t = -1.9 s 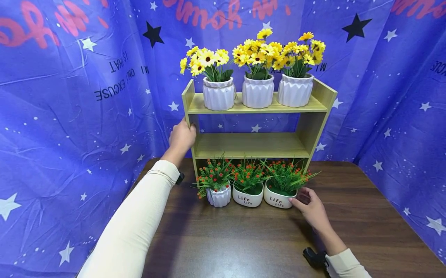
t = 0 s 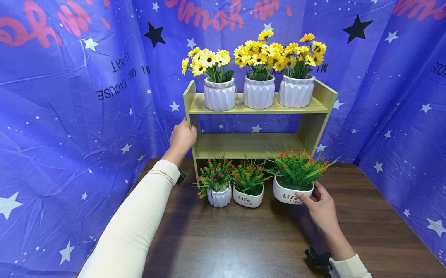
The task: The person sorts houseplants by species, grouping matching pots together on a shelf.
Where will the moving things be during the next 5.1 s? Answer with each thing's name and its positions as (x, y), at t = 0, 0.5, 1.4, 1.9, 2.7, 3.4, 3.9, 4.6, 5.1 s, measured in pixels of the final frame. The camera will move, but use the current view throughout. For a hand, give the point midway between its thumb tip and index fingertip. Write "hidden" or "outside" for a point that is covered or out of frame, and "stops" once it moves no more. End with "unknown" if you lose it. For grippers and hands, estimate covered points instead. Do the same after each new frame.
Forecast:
oval white "Life" pot with orange flowers: (293, 188) (297, 172) (288, 154) (286, 147) (285, 139) stops
right hand: (306, 185) (308, 172) (302, 151) (299, 143) (295, 135) (301, 140) (299, 167) (266, 193) (258, 193)

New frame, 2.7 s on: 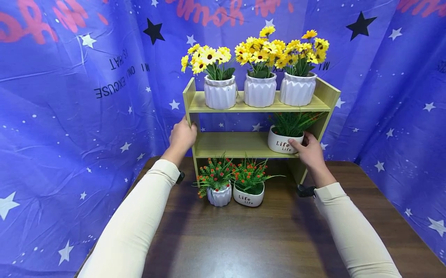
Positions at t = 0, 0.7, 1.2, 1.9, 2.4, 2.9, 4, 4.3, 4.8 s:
oval white "Life" pot with orange flowers: (249, 192) (249, 192) (249, 192) (249, 192) (249, 191) (248, 189) (253, 189) (255, 190) (258, 187)
right hand: (296, 134) (302, 139) (300, 167) (266, 192) (259, 192) (255, 189) (260, 187) (263, 188) (267, 186)

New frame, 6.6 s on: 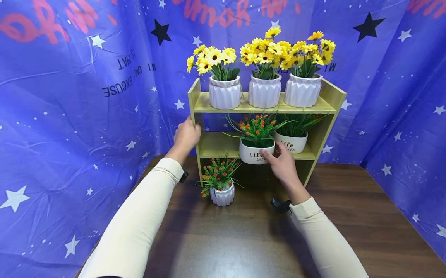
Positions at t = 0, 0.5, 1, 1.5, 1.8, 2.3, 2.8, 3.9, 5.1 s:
oval white "Life" pot with orange flowers: (257, 148) (255, 142) (252, 139) stops
right hand: (266, 145) (263, 140) (259, 136) (259, 134) (261, 135) (264, 155) (245, 182) (225, 189) (222, 188)

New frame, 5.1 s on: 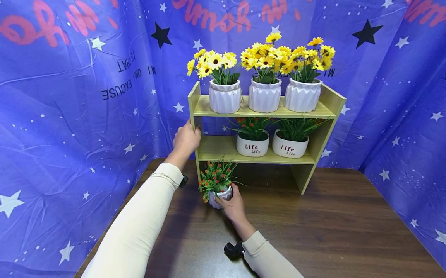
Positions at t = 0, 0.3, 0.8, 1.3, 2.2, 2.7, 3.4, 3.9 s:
ribbed white pot with orange flowers: (220, 193) (220, 193) (221, 194) (224, 192) (228, 167) (222, 157) (219, 147) (218, 142)
right hand: (222, 191) (222, 192) (224, 192) (227, 191) (233, 169) (225, 156) (223, 145) (222, 139)

